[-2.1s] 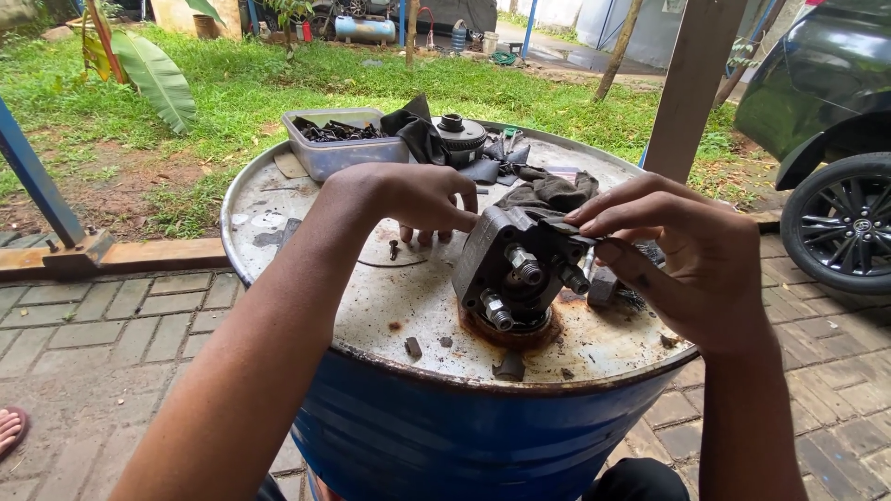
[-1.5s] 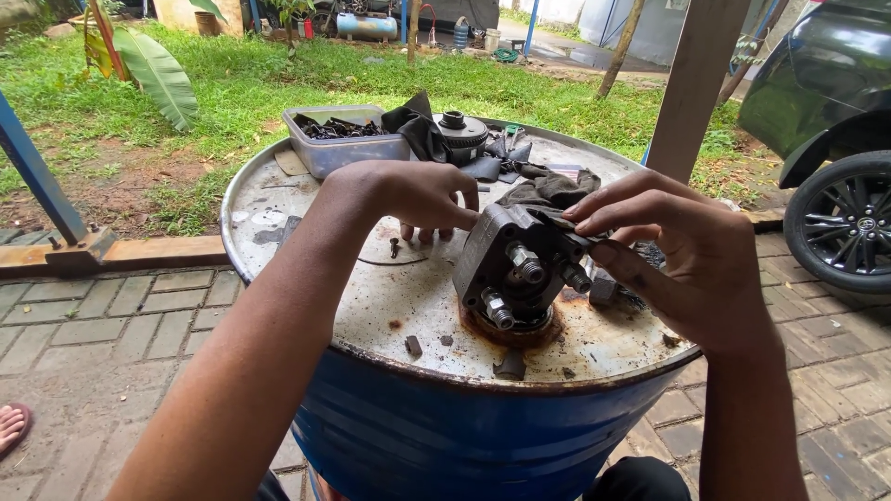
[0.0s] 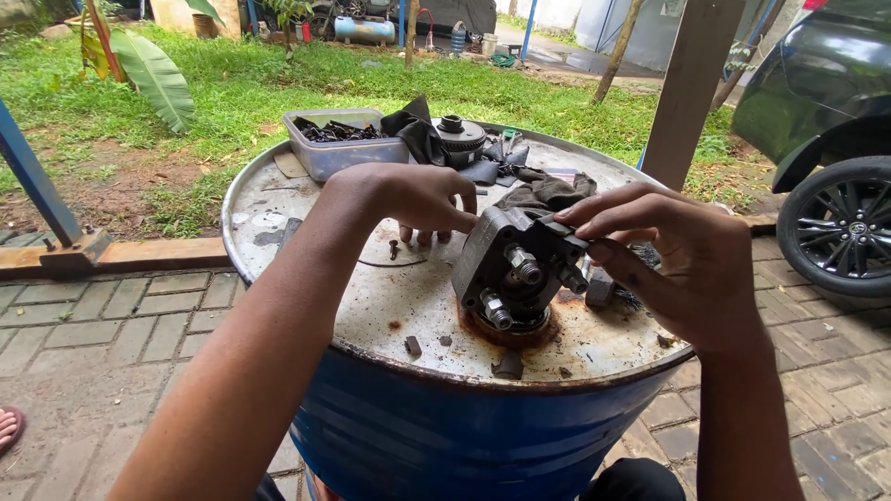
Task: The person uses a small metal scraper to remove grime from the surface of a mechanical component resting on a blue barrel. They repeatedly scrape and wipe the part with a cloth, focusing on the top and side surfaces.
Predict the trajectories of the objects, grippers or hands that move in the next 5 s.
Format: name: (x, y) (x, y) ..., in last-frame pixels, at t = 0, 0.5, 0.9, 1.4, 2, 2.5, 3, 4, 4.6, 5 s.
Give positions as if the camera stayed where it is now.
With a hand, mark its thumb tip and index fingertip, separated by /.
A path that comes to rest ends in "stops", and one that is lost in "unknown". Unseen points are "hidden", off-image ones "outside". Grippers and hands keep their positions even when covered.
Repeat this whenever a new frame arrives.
small dark folded sandpaper piece: (564, 231) (571, 236) (571, 238) (563, 230) (577, 251) (589, 224) (535, 166) (557, 189) (551, 191) (540, 186)
right hand: (584, 247)/(585, 237) (595, 256)/(597, 234) (598, 248)/(598, 232) (586, 243)/(583, 236) (611, 251)/(603, 239) (608, 230)/(620, 206) (544, 188)/(539, 140) (556, 193)/(536, 193) (547, 201)/(531, 188) (537, 203)/(525, 188)

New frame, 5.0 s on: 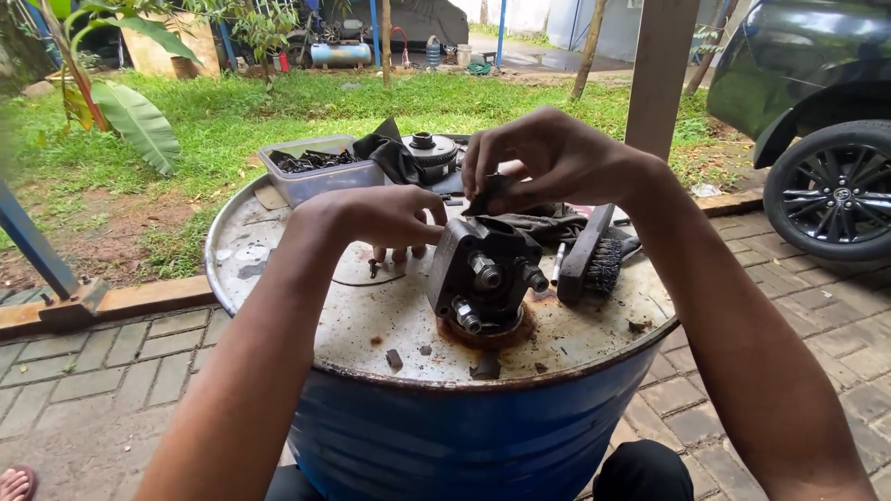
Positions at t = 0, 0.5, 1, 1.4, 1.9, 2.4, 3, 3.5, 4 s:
small dark folded sandpaper piece: (489, 195) (486, 196) (493, 200) (476, 206) (480, 203) (486, 198) (495, 194) (506, 185) (499, 195)
right hand: (487, 212)/(475, 198) (488, 211)/(474, 196) (488, 207)/(471, 198) (476, 207)/(464, 213) (486, 206)/(484, 215) (499, 199)/(497, 206) (514, 203)/(487, 188) (510, 197)/(483, 191) (520, 180)/(477, 192)

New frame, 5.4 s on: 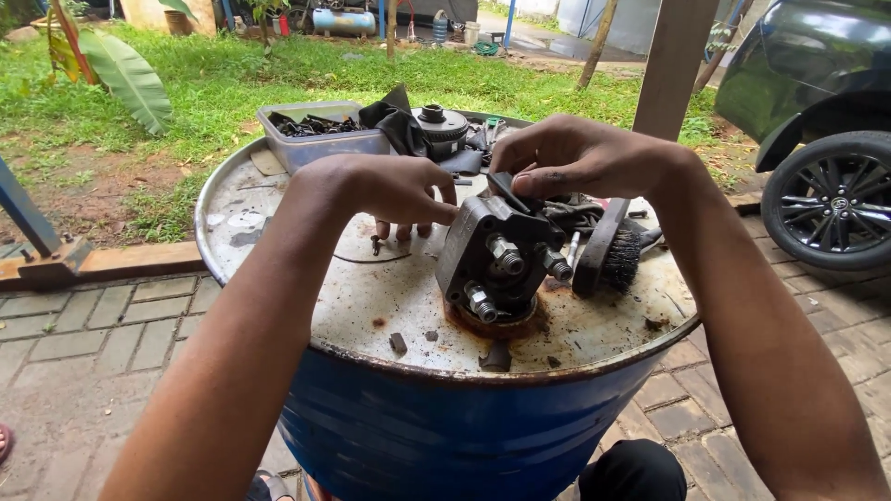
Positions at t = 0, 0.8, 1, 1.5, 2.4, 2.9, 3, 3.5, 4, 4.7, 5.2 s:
right hand: (512, 174)/(491, 186) (501, 173)/(482, 195) (493, 176)/(476, 202) (500, 189)/(475, 189) (510, 190)/(502, 193) (506, 194)/(500, 201) (502, 190)/(497, 197) (508, 188)/(502, 196) (512, 184)/(497, 193) (500, 192)/(493, 201) (502, 187)/(490, 196)

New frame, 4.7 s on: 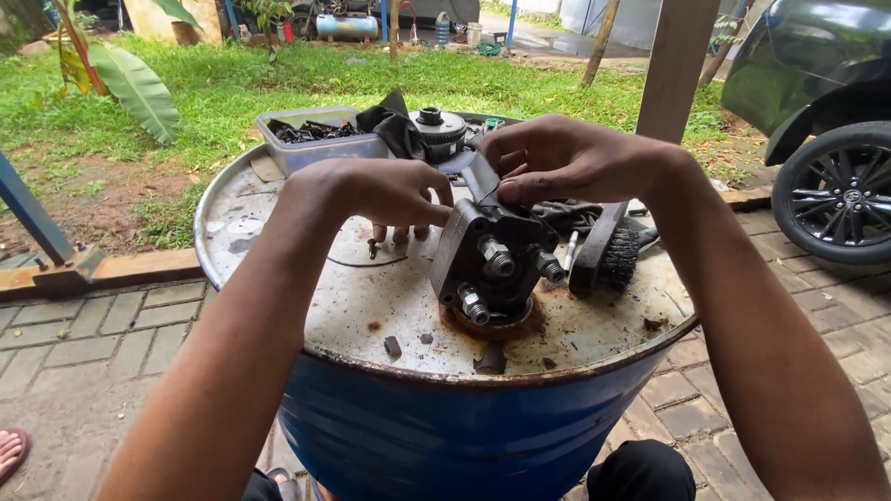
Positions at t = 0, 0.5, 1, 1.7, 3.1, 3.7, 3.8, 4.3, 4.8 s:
right hand: (487, 190)/(481, 199) (489, 186)/(479, 195) (496, 183)/(479, 193) (492, 182)/(471, 196) (503, 189)/(480, 209) (497, 185)/(472, 208) stops

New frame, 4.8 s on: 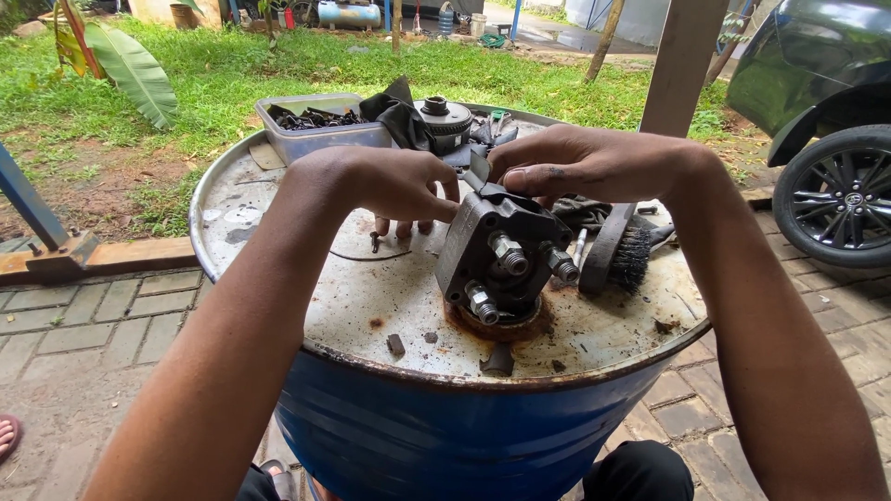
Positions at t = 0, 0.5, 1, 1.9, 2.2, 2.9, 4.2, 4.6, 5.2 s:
small dark folded sandpaper piece: (483, 177) (501, 174) (501, 179) (510, 180) (509, 184) (514, 186) (509, 179) (505, 182) (494, 179)
right hand: (509, 177)/(476, 197) (517, 176)/(478, 181) (513, 188)/(469, 176) (517, 120)/(479, 161) (504, 152)/(479, 171) (512, 185)/(503, 184) (520, 186)/(487, 180) (517, 187)/(494, 181) (507, 187)/(485, 182)

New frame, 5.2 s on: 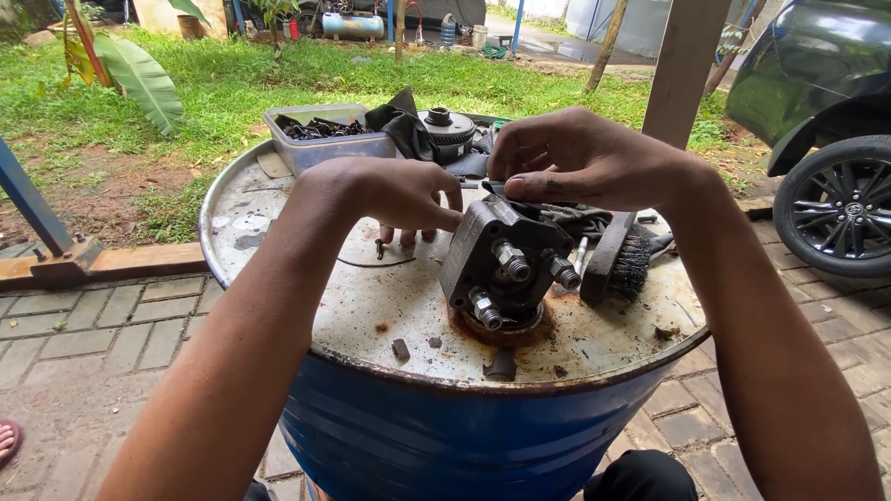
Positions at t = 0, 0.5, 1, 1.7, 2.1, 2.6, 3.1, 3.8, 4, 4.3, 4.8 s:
small dark folded sandpaper piece: (498, 189) (501, 197) (506, 185) (525, 173) (517, 174) (517, 179) (507, 188) (518, 190) (510, 182) (517, 172) (506, 155)
left hand: (458, 221)/(457, 229) (460, 222)/(458, 224) (456, 226)/(457, 226) (458, 223)/(457, 226) (460, 224)/(458, 227) (460, 226)/(456, 225) (462, 222)/(464, 220) (468, 213)/(467, 215) (480, 193)/(451, 204) (497, 178)/(451, 173) (487, 147)/(453, 156)
right hand: (512, 197)/(490, 192) (513, 198)/(486, 200) (516, 202)/(482, 194) (522, 205)/(489, 196) (519, 203)/(491, 187) (519, 204)/(485, 202) (511, 199)/(468, 194) (507, 206)/(486, 198) (490, 195)/(473, 192) (488, 170)/(482, 195) (514, 175)/(500, 182)

